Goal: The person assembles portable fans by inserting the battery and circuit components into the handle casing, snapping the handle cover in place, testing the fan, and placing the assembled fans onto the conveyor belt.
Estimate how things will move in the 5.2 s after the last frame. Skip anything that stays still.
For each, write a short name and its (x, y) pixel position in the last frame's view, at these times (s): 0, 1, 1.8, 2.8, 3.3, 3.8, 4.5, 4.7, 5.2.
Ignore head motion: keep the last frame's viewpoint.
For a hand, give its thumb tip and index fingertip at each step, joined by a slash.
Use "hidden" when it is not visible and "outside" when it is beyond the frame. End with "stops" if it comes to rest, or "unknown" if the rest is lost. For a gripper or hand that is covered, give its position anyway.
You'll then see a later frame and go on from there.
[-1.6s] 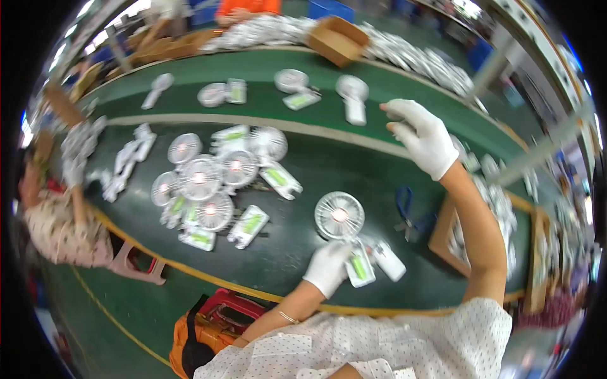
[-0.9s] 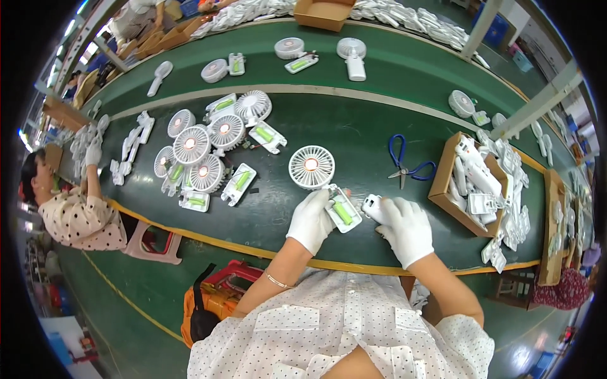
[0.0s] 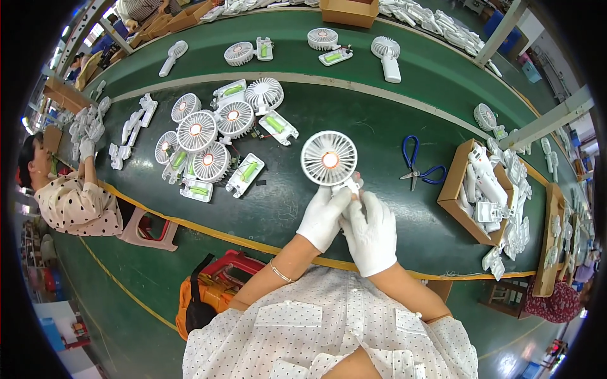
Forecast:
white portable fan: (334, 171) (378, 178) (418, 61) stops
white handle cover: (353, 198) (378, 213) (421, 76) stops
white portable fan: (247, 53) (247, 53) (275, 50) (407, 222) (400, 256) (414, 211) (410, 214) (404, 208) (384, 198)
left hand: (347, 190)/(353, 177) (363, 210)/(369, 186) (304, 42)/(297, 33) (377, 252)/(387, 240) (363, 199)/(362, 182) (371, 208)/(375, 209) (367, 212)/(374, 215) (365, 207)/(374, 208) (360, 194)/(369, 201)
right hand: (348, 221)/(352, 200) (361, 230)/(352, 235) (357, 235)/(342, 233) (409, 178)/(381, 174) (375, 229)/(377, 198) (402, 190)/(391, 180) (378, 226)/(372, 215) (386, 217)/(383, 205) (380, 214)/(380, 199)

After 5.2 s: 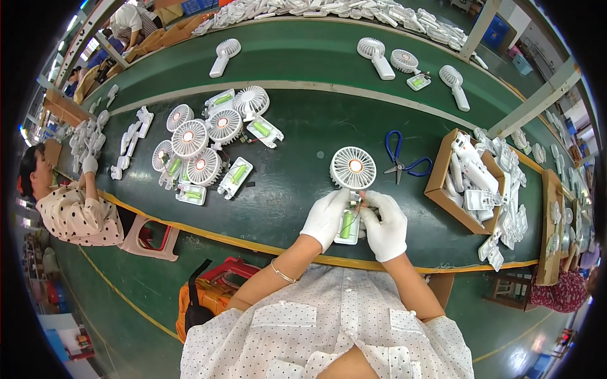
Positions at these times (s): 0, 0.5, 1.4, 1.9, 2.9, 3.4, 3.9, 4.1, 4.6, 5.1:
white portable fan: (352, 181) (351, 183) (362, 186) (365, 175) (338, 171) (338, 173) (351, 175) (348, 184) (349, 192) (344, 186)
white handle cover: hidden hidden hidden hidden (429, 210) (389, 210) (369, 201) (370, 209) (363, 228) (348, 222)
left hand: (346, 190)/(356, 197) (350, 192)/(360, 200) (356, 194)/(364, 207) (351, 194)/(359, 189) (335, 197)/(333, 180) (338, 199)/(337, 179) (347, 208)/(349, 178) (337, 204)/(341, 182) (350, 220)/(348, 198) (358, 217)/(363, 197)
right hand: (367, 209)/(366, 194) (369, 208)/(359, 197) (364, 215)/(360, 201) (359, 210)/(368, 189) (432, 224)/(439, 200) (379, 228)/(389, 197) (351, 221)/(358, 199) (345, 232)/(344, 215) (349, 246)/(349, 230) (350, 232)/(345, 239)

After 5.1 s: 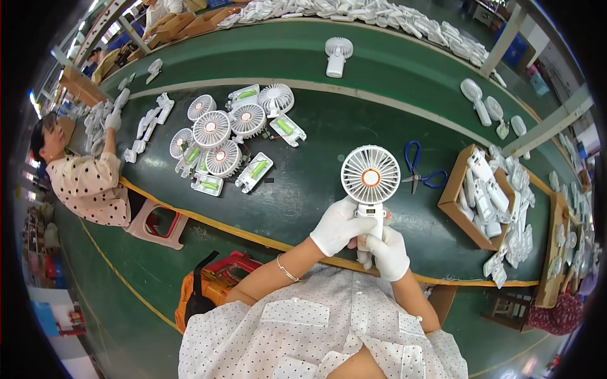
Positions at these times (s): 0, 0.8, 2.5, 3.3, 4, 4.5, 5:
white portable fan: (370, 189) (480, 115) stops
white handle cover: (370, 225) (480, 129) stops
white portable fan: (279, 107) (271, 111) (385, 214) (430, 175) (424, 177) (442, 178) (440, 182)
left hand: (371, 222)/(377, 203) (277, 175)/(278, 166) (391, 268)/(394, 267) (369, 201)/(377, 195) (377, 239)/(381, 234) (368, 212)/(378, 202) (355, 205)/(366, 190)
right hand: (362, 236)/(356, 243) (291, 145)/(288, 120) (401, 200)/(371, 198) (456, 179)/(440, 157) (449, 179)/(432, 157) (466, 182)/(453, 162) (462, 189)/(451, 167)

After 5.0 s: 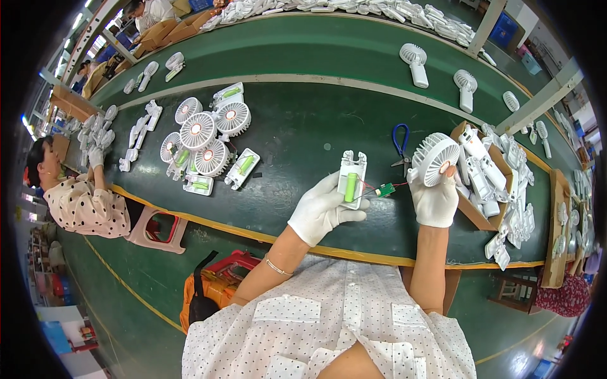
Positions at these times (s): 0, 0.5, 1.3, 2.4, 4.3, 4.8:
white portable fan: (430, 162) (411, 168) (391, 170) (368, 218) (308, 186) (346, 201)
left hand: (344, 192)/(356, 177) (348, 191)/(350, 182) (335, 200)/(331, 184) (330, 205)/(328, 186) (288, 171)/(303, 164) (328, 189)/(331, 183)
right hand: (454, 168)/(442, 147) (434, 173)/(414, 148) (413, 174)/(407, 156) (362, 198)/(369, 195) (328, 220)/(325, 176) (335, 227)/(335, 185)

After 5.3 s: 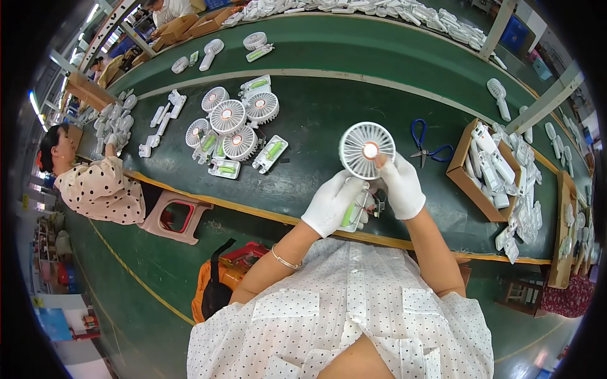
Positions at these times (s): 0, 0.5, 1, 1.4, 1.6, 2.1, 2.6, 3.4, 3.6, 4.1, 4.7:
white portable fan: (364, 163) (378, 158) (396, 157) (386, 156) (383, 160) (381, 163) (379, 167) (357, 156) (370, 151) (357, 159) (372, 143)
white handle cover: hidden hidden hidden hidden hidden hidden hidden hidden (483, 142) (420, 181) (387, 178)
left hand: (358, 177)/(366, 180) (376, 171)/(384, 178) (399, 166)/(397, 174) (386, 162)/(389, 169) (377, 162)/(386, 173) (377, 166)/(385, 177) (374, 180)/(374, 181) (372, 177)/(375, 168) (381, 172)/(384, 163) (371, 178)/(376, 168) (383, 170)/(385, 151)
right hand: (377, 158)/(371, 155) (390, 193)/(382, 181) (409, 194)/(405, 185) (401, 185)/(397, 171) (396, 181)/(393, 169) (392, 181)/(385, 172) (380, 192)/(374, 183) (425, 179)/(421, 168) (487, 149)/(489, 130) (432, 181)/(435, 153) (391, 188)/(400, 159)

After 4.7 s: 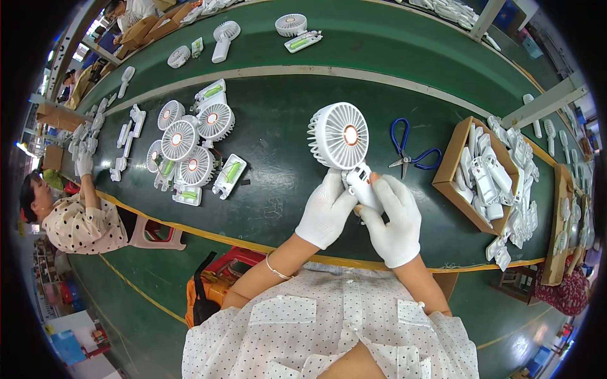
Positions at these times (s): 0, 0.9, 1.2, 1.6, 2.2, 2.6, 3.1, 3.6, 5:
white portable fan: (344, 149) (338, 174) (353, 168) (413, 81) (436, 54) stops
white handle cover: (363, 189) (362, 210) (366, 206) (431, 97) (442, 71) stops
white portable fan: (295, 30) (295, 30) (295, 30) (295, 30) (334, 22) (281, 116) (332, 186) (421, 155) (359, 176)
left hand: (354, 190)/(357, 164) (356, 205)/(362, 183) (359, 204)/(367, 180) (344, 177)/(354, 170) (337, 170)/(350, 165) (317, 154)/(353, 159) (382, 246)/(384, 236) (357, 205)/(361, 174) (347, 188)/(357, 191)
right hand: (365, 209)/(374, 178) (353, 228)/(351, 212) (362, 219)/(354, 225) (435, 105)/(439, 92) (347, 53)/(345, 50) (343, 173)/(331, 173) (362, 174)/(338, 180) (430, 157)/(402, 139) (359, 209)/(352, 196)

